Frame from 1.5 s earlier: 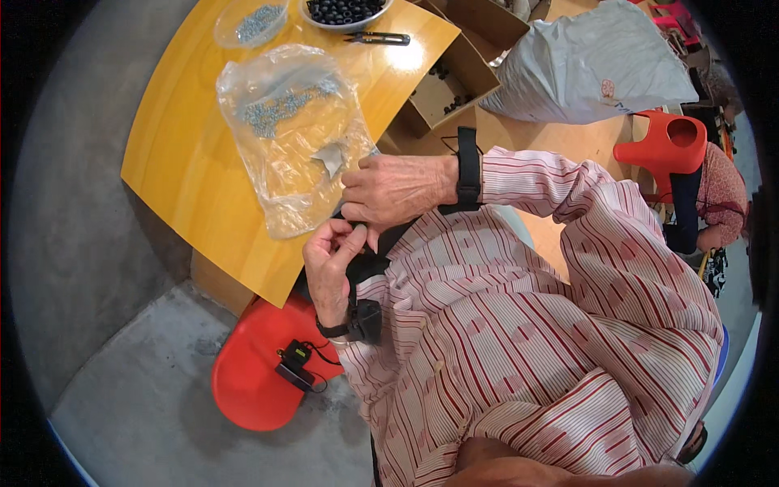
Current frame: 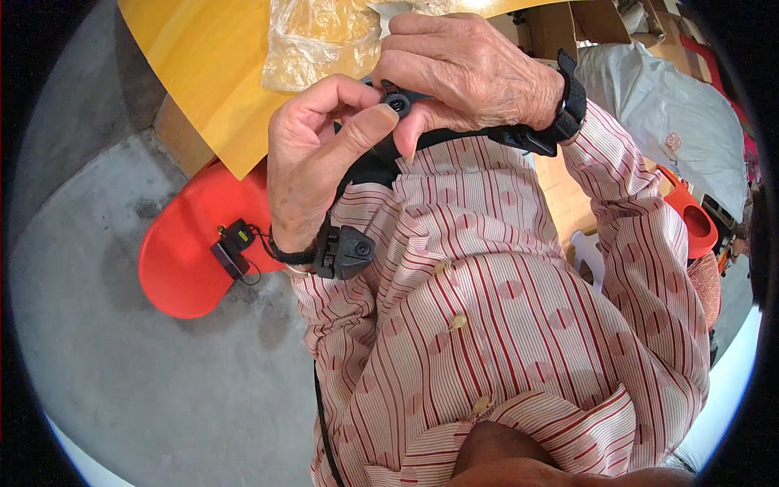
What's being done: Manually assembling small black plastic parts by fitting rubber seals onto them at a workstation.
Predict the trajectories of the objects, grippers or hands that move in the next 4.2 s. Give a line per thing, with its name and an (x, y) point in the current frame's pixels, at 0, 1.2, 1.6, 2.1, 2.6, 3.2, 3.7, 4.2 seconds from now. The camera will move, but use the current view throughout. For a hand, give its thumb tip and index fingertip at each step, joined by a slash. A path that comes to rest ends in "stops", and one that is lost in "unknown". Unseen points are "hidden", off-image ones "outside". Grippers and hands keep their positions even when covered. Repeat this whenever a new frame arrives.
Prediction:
round black plastic part: (397, 105) (407, 106) (415, 101) (436, 105) (422, 86) (410, 91) (417, 89) (423, 88)
left hand: (386, 113)/(380, 112) (440, 160)/(395, 49) (454, 132)/(411, 42) (460, 128)/(424, 50) (400, 111)/(375, 52) (407, 103)/(408, 85) (414, 98)/(416, 86) (417, 89)/(425, 87)
right hand: (414, 155)/(393, 78) (406, 143)/(409, 88) (409, 134)/(415, 88) (414, 131)/(434, 93) (413, 116)/(422, 65) (421, 105)/(410, 63) (430, 84)/(417, 74) (426, 72)/(430, 68)

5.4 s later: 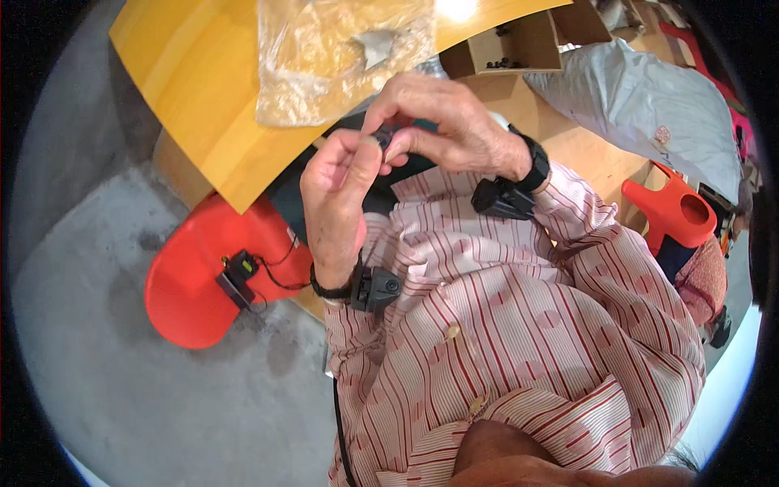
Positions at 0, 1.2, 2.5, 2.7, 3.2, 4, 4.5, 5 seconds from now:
left hand: (366, 143)/(380, 148) (264, 344)/(279, 294) (281, 478)/(289, 439) outside/(294, 454) (300, 103)/(306, 97) (324, 69)/(325, 65) stops
right hand: (389, 148)/(376, 124) (429, 146)/(431, 137) (331, 181)/(335, 172) (329, 180)/(334, 172) (362, 185)/(370, 167) outside outside outside

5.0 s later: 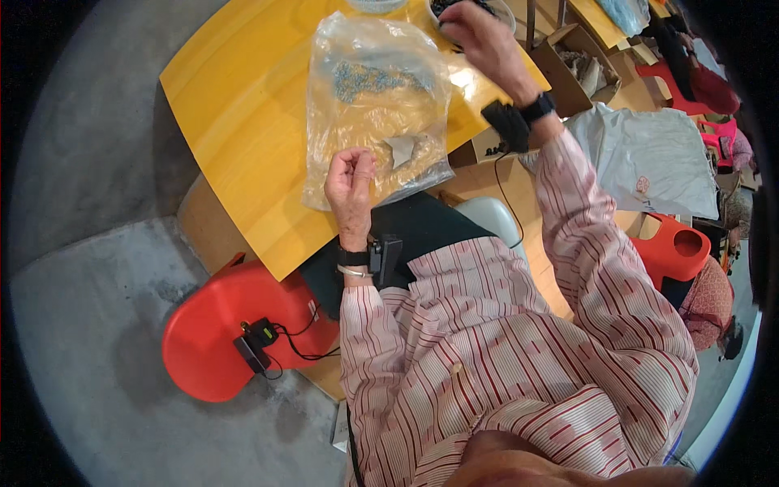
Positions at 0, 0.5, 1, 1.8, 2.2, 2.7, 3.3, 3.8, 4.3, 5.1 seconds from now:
black plastic socket piece: (446, 24) (366, 148) stops
right hand: (447, 29)/(444, 19) (367, 143)/(367, 145) (373, 134)/(373, 135) (372, 162)/(366, 141) (372, 157)/(376, 142) (373, 152)/(379, 143) (377, 145)/(378, 133) (401, 96)/(392, 87) (401, 88)/(397, 81) (397, 94)/(395, 84)

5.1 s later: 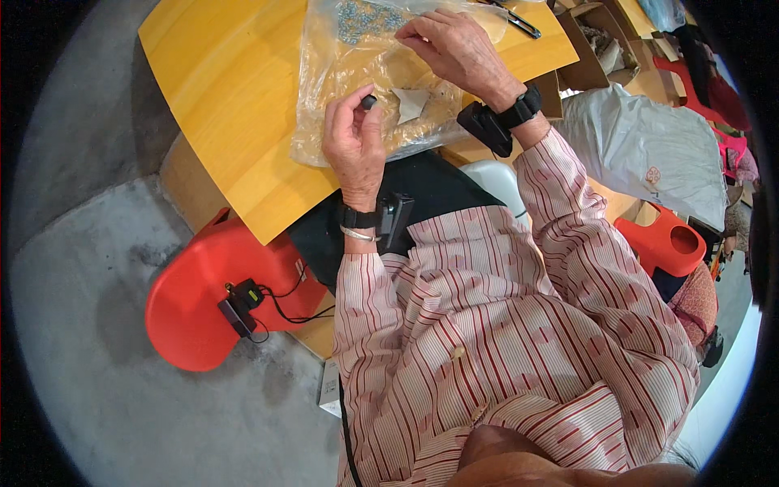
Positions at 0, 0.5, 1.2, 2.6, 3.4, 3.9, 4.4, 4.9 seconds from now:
small silver metal nut: (397, 38) (385, 48) (373, 89) (374, 106) (366, 110) (365, 111) (363, 112) (368, 107)
left hand: (376, 107)/(371, 92) (371, 107)/(364, 88) (366, 106)/(365, 94) (369, 110)/(367, 97) (367, 116)/(361, 108) (365, 117)/(360, 109) (365, 119)/(358, 111) (369, 113)/(362, 106)
right hand: (407, 41)/(404, 30) (399, 52)/(394, 42) (387, 88)/(384, 77) (394, 101)/(369, 96) (505, 38)/(502, 34) outside outside outside

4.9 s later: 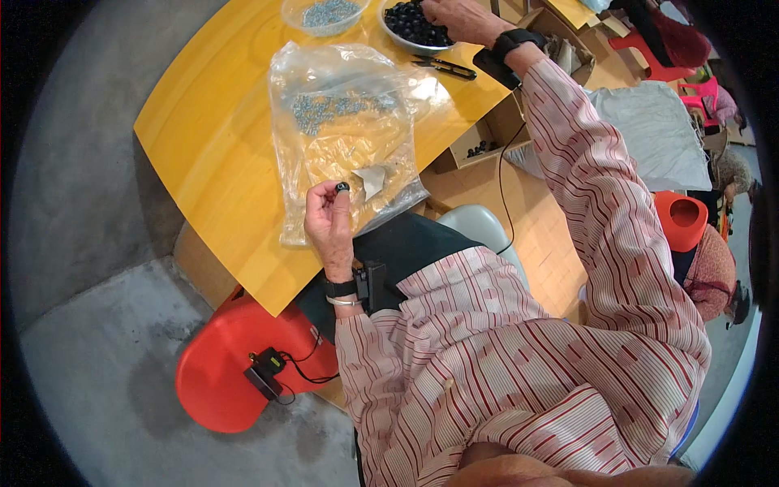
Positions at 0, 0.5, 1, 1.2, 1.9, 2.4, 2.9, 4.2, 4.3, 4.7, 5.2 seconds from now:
black plastic socket piece: (342, 187) (333, 190) (349, 215) (356, 218) (379, 223) stops
small silver metal nut: (342, 186) (333, 189) (348, 214) (354, 218) hidden hidden hidden hidden hidden hidden hidden
black plastic cap piece: hidden (418, 72) (370, 185) (365, 193) (374, 215) (381, 215) stops
left hand: (344, 192)/(337, 186) (337, 195)/(329, 188) (355, 224)/(340, 212) (362, 228)/(347, 216) (381, 232)/(370, 218) (379, 228)/(371, 221) (383, 229)/(369, 223) (377, 225)/(376, 221) (375, 228)/(376, 224) (369, 223)/(373, 222) (367, 226)/(372, 224)
right hand: (431, 19)/(425, 12) (415, 78)/(411, 70) (371, 188)/(360, 185) (367, 191)/(358, 186) (379, 226)/(373, 209) (382, 223)/(379, 205) (383, 224)/(380, 202) (379, 215)/(379, 207) (380, 217)/(380, 212) (391, 237)/(376, 209) (389, 236)/(378, 209)

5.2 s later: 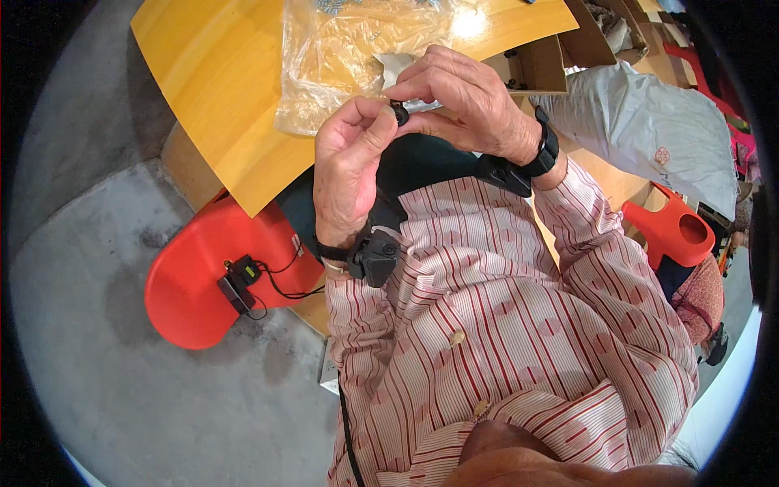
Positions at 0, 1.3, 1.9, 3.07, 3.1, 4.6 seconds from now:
black plastic socket piece: (398, 114) (394, 121) (395, 129) (406, 133) stops
black plastic cap piece: (399, 110) (397, 117) (397, 126) (410, 131) stops
left hand: (382, 115)/(388, 115) (380, 125)/(388, 106) (384, 129)/(389, 112) (396, 143)/(395, 124) (396, 146)/(395, 125) (410, 149)/(400, 138)
right hand: (407, 134)/(400, 95) (400, 133)/(391, 103) (401, 136)/(384, 110) (405, 145)/(419, 115) (405, 146)/(420, 115) (417, 147)/(427, 114)

